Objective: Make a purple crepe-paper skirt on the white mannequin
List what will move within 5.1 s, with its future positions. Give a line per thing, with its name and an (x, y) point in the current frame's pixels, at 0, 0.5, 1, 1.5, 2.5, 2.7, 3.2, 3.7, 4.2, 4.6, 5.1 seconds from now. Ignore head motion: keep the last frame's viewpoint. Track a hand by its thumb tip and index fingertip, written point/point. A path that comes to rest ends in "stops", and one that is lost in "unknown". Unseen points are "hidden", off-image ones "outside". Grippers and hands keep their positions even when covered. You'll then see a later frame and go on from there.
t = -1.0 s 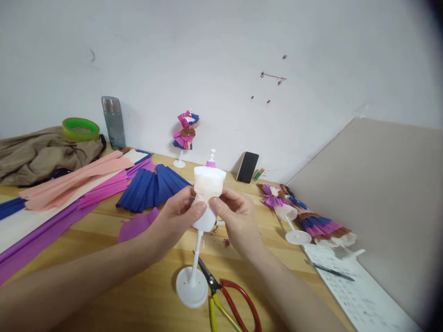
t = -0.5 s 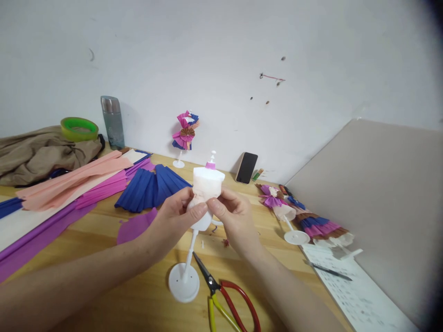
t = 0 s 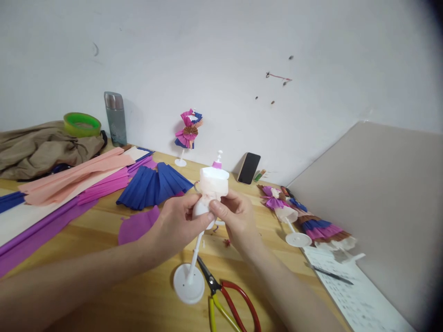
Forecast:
white mannequin on a stand: (206, 216) (204, 215) (203, 217) (202, 218) (196, 227) (193, 230) (192, 232) (200, 226) (202, 223) (204, 220) (210, 220)
left hand: (214, 213)/(206, 219) (212, 218)/(203, 221) (194, 183)/(192, 198) (200, 192)/(190, 207) (189, 185)/(192, 190) (185, 191)/(183, 195) (182, 189)/(178, 195) (195, 211)/(168, 217) (200, 205)/(178, 218) (203, 208)/(186, 209) (211, 210)/(209, 205)
right hand: (210, 202)/(205, 194) (212, 203)/(202, 195) (209, 202)/(202, 197) (203, 206)/(200, 197) (193, 213)/(191, 207) (189, 217)/(188, 211) (188, 218)/(187, 212) (196, 212)/(194, 201) (198, 213)/(196, 201) (202, 208)/(200, 198) (212, 214)/(208, 199)

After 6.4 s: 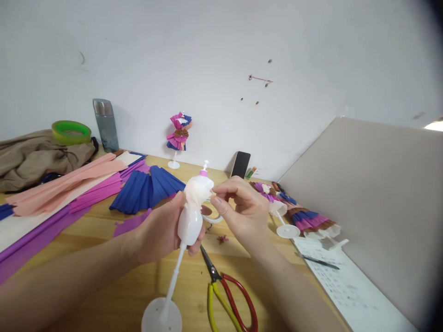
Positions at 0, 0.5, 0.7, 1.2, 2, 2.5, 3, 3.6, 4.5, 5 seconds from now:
white mannequin on a stand: (190, 227) (188, 229) (187, 228) (187, 224) (198, 242) (190, 226) (188, 220) (198, 212) (189, 220) (195, 223)
left hand: (188, 187)/(211, 211) (190, 189)/(208, 213) (191, 189)/(206, 220) (186, 192)/(201, 217) (199, 226)/(204, 250) (184, 196)/(199, 231) (197, 207)/(200, 208) (193, 204)/(197, 195) (195, 202)/(182, 204) (195, 208)/(184, 212)
right hand: (212, 195)/(212, 198) (211, 198)/(215, 207) (212, 197)/(215, 204) (211, 196)/(211, 206) (197, 229)/(204, 214) (206, 201)/(206, 206) (194, 213)/(193, 213) (205, 194)/(200, 196) (195, 208)/(203, 211) (194, 206)/(202, 210)

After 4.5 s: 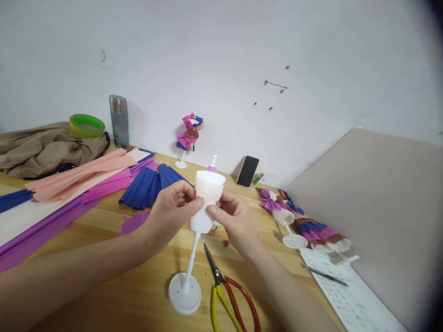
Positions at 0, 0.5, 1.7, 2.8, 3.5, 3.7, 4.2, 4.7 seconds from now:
white mannequin on a stand: (201, 219) (206, 223) (206, 224) (205, 221) (192, 191) (196, 194) (195, 199) (188, 215)
blue pleated crepe-paper piece: (150, 184) (150, 184) (150, 184) (150, 184) (150, 184) (150, 184) (150, 180) (151, 174)
left hand: (209, 202)/(194, 203) (208, 208)/(195, 210) (211, 215)/(211, 221) (212, 213)/(213, 212) (198, 189)/(193, 177) (204, 198)/(200, 177) (176, 183)/(176, 188) (162, 191)/(159, 193)
right hand: (207, 207)/(214, 212) (205, 206)/(212, 210) (211, 211)/(211, 214) (219, 202)/(215, 211) (190, 211)/(188, 199) (190, 209)/(194, 208) (189, 209)/(191, 209) (181, 224)/(186, 223)

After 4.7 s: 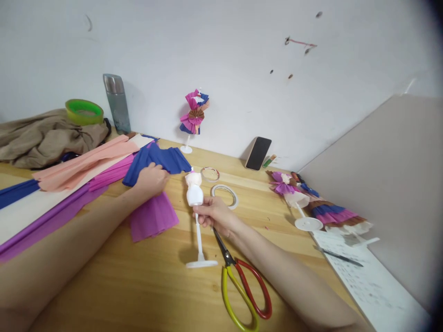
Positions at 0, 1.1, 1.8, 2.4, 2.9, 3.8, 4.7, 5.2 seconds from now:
left hand: (168, 177)/(165, 180) (159, 173)/(159, 175) stops
right hand: (189, 210)/(194, 209) (236, 227)/(233, 224) (225, 210)/(229, 215) (217, 221)/(219, 226) (217, 224)/(215, 229) (212, 220)/(213, 225) (212, 209)/(227, 206) (211, 209)/(220, 216)

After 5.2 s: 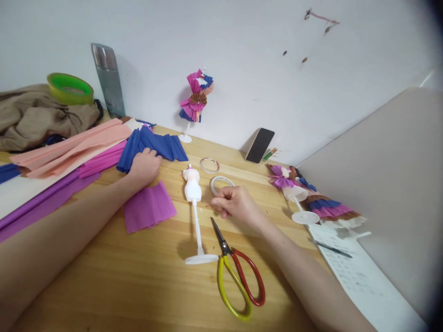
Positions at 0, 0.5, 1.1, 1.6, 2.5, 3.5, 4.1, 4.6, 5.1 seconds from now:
left hand: (156, 162)/(157, 164) (156, 163)/(158, 164) (157, 163)/(159, 164) (157, 162)/(158, 164) (157, 162)/(159, 163) (156, 163)/(159, 164) (159, 161)/(157, 162) (162, 157)/(158, 162) (172, 159)/(165, 171)
right hand: (210, 200)/(219, 207) (216, 205)/(210, 204) (204, 209)/(204, 213) (231, 185)/(237, 189) (236, 212)/(236, 216) (205, 205)/(205, 211) unknown

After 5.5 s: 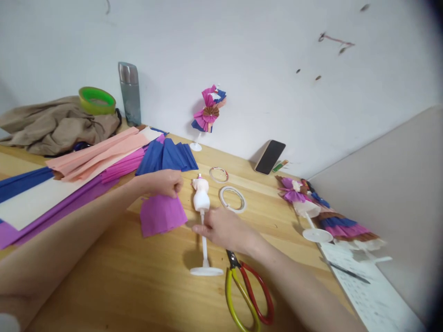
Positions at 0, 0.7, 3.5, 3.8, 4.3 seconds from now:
small purple crepe-paper piece: (163, 213) (222, 193) (130, 207) stops
blue pleated crepe-paper piece: (166, 157) (166, 157) hidden (148, 145) (175, 160)
left hand: (174, 192)/(175, 191) (213, 172)/(214, 187) unknown
right hand: (194, 226)/(211, 235) (222, 188)/(220, 196) (221, 182)/(222, 187) (219, 183)/(221, 188) (228, 189)/(208, 178)

